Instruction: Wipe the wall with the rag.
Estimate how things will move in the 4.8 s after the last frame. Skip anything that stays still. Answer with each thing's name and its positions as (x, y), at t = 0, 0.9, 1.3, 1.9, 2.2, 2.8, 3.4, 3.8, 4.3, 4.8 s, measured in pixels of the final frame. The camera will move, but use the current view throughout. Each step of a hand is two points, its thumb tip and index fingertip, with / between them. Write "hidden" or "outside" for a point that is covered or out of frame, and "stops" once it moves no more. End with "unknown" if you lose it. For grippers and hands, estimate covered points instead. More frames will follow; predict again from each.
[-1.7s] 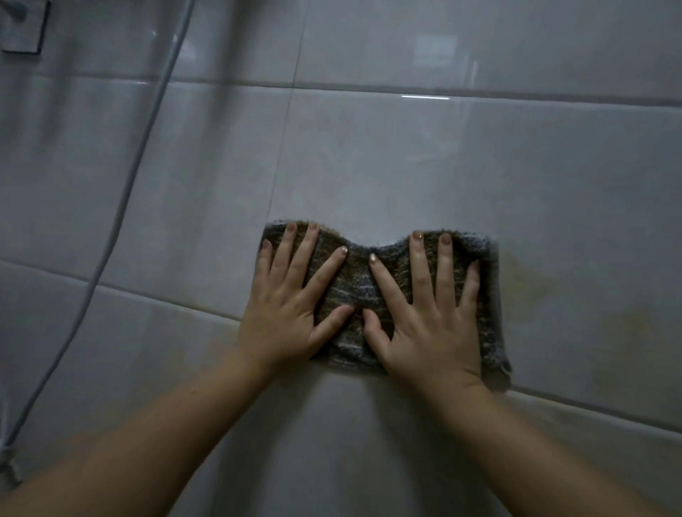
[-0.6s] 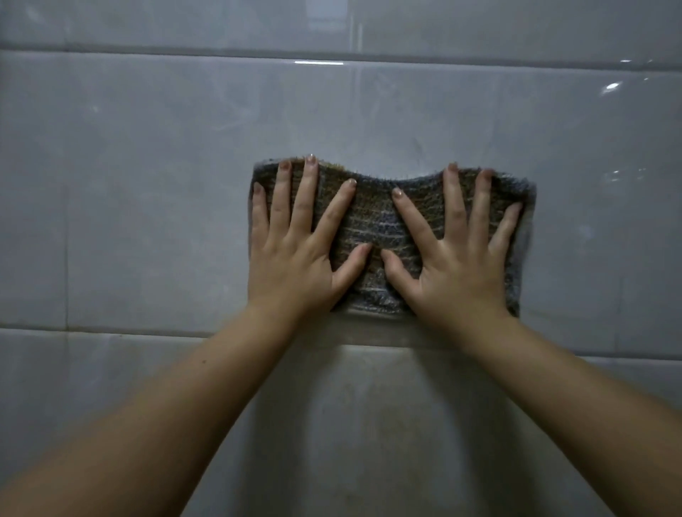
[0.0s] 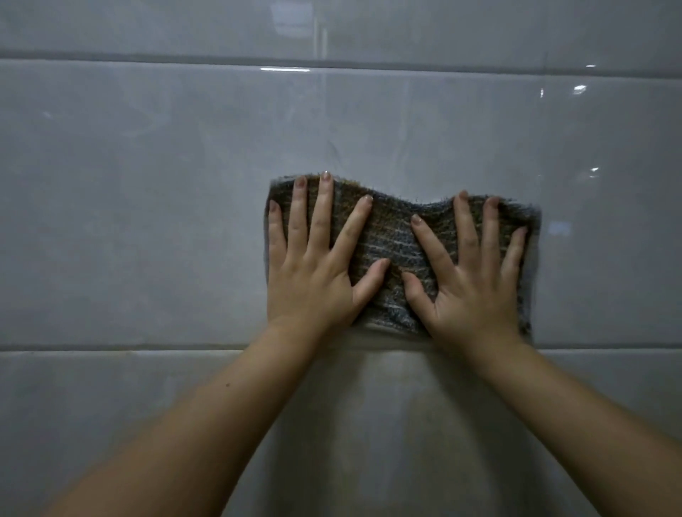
gray and brown striped rag: (396, 259) (466, 334) (447, 345) (247, 351) (108, 340) (47, 440) outside outside outside outside
left hand: (375, 255)/(356, 197) (442, 330)/(425, 275) (418, 343)/(401, 289) (209, 351)/(187, 293) (85, 343)/(55, 284) (24, 444)/outside outside outside outside outside
right hand: (407, 267)/(422, 211) (471, 335)/(484, 285) (453, 352)/(467, 295) (242, 359)/(252, 298) (113, 356)/(117, 291) (63, 448)/(62, 388) outside outside outside outside

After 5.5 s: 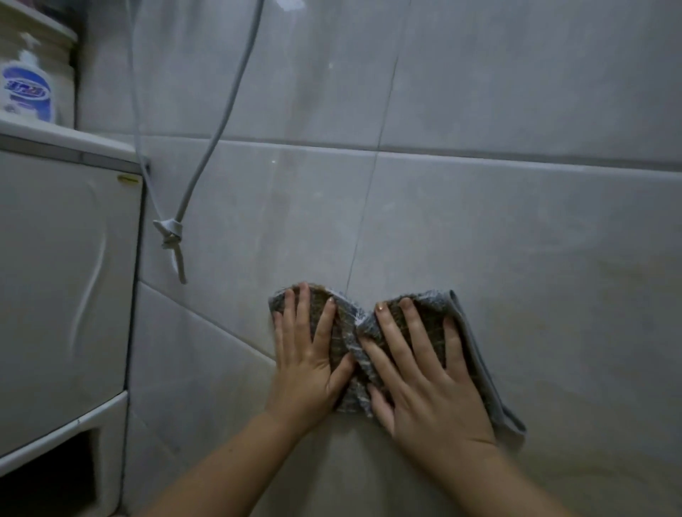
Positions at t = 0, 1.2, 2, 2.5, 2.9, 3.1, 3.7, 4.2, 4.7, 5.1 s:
gray and brown striped rag: (364, 360) outside outside outside outside (588, 385) (453, 410) (564, 485) outside outside
left hand: (357, 339)/(337, 289) outside outside outside outside (552, 366)/(533, 289) (440, 398)/(417, 334) (558, 469)/(527, 388) outside outside
right hand: (384, 375)/(379, 322) outside outside outside outside (608, 397)/(653, 332) (472, 425)/(483, 370) (601, 510)/(607, 444) outside outside

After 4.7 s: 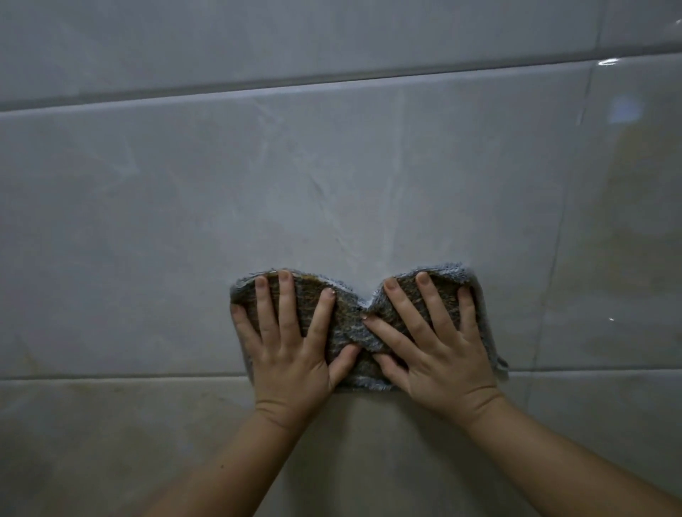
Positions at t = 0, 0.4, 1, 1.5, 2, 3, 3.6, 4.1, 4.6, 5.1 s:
gray and brown striped rag: (360, 335) (446, 327) (517, 167) (543, 217) (642, 143) outside outside outside outside outside
left hand: (352, 332)/(324, 282) (437, 323)/(410, 271) (503, 165)/(471, 98) (526, 222)/(498, 157) (628, 146)/(595, 71) outside outside outside outside outside
right hand: (376, 342)/(368, 303) (462, 330)/(456, 290) (536, 172)/(546, 106) (558, 225)/(580, 154) (651, 146)/outside outside outside outside outside outside

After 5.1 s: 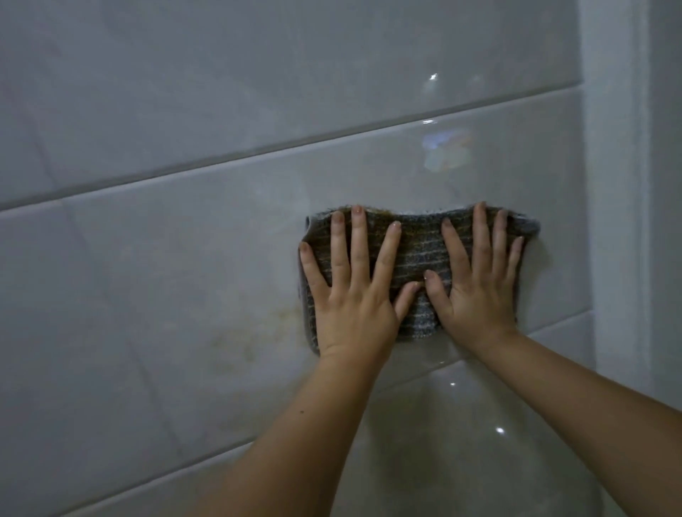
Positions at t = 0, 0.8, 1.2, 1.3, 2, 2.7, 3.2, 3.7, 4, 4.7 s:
gray and brown striped rag: (416, 271) (143, 433) (243, 418) (285, 403) (491, 299) (345, 401) (331, 360) (358, 403) (378, 414) (433, 382)
left hand: (405, 281)/(380, 224) (144, 435)/(91, 387) (260, 415)/(213, 374) (295, 401)/(250, 362) (488, 309)/(462, 261) (337, 416)/(316, 365) (322, 383)/(296, 331) (352, 434)/(328, 380) (360, 436)/(350, 385) (409, 410)/(411, 354)
right hand: (421, 267)/(442, 220) (176, 420)/(165, 370) (276, 403)/(262, 365) (310, 392)/(296, 353) (498, 299)/(512, 256) (365, 394)/(381, 345) (345, 357)/(363, 309) (379, 388)/(394, 345) (414, 373)/(434, 344) (461, 346)/(484, 317)

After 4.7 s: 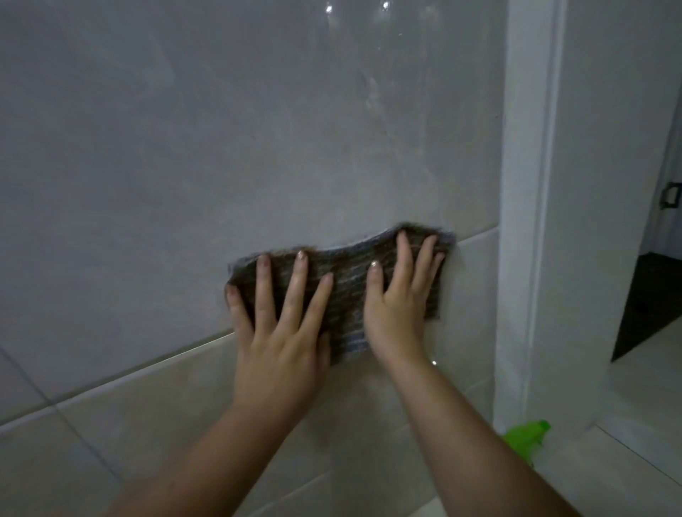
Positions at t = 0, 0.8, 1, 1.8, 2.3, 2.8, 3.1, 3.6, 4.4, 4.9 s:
gray and brown striped rag: (345, 298) (369, 354) (318, 345) (300, 374) (298, 382) (351, 358) (370, 322) (414, 350) (214, 398) (96, 458)
left hand: (320, 327)/(321, 270) (344, 391)/(344, 340) (299, 389)/(289, 335) (267, 421)/(267, 364) (274, 429)/(274, 373) (328, 405)/(325, 354) (355, 356)/(346, 306) (387, 385)/(394, 340) (197, 425)/(167, 386) (77, 473)/(44, 436)
right hand: (374, 261)/(400, 234) (393, 329)/(430, 304) (340, 314)/(372, 275) (324, 339)/(364, 309) (325, 342)/(360, 314) (374, 319)/(405, 291) (395, 282)/(433, 255) (437, 320)/(468, 297) (241, 352)/(284, 315) (108, 426)/(129, 375)

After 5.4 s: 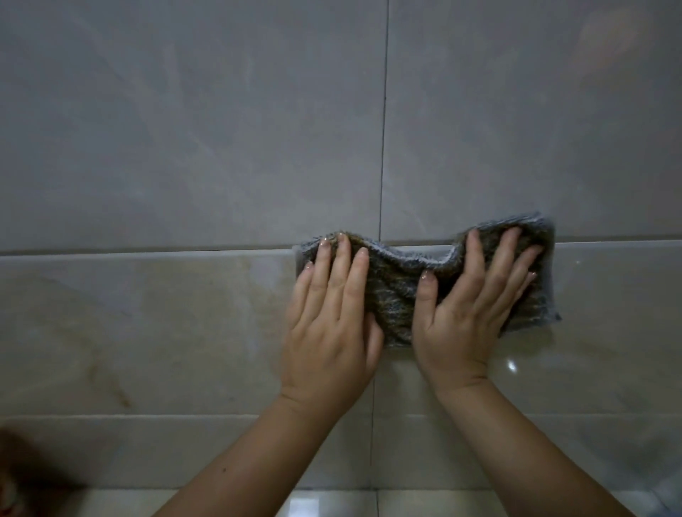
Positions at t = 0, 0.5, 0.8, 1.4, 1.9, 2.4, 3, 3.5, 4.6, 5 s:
gray and brown striped rag: (407, 293) (404, 270) (405, 334) (423, 345) (388, 314) (461, 350) (412, 379) (482, 377) outside (671, 396)
left hand: (362, 306)/(353, 247) (385, 281)/(366, 231) (393, 337)/(385, 294) (410, 345)/(402, 307) (375, 323)/(366, 284) (450, 351)/(435, 316) (394, 390)/(392, 355) (470, 385)/(468, 347) (663, 364)/outside (624, 418)/(655, 376)
right hand: (437, 267)/(478, 236) (425, 253)/(482, 221) (409, 318)/(445, 284) (434, 325)/(465, 295) (399, 302)/(424, 265) (476, 335)/(499, 304) (427, 369)/(455, 341) (513, 363)/(552, 342) outside outside

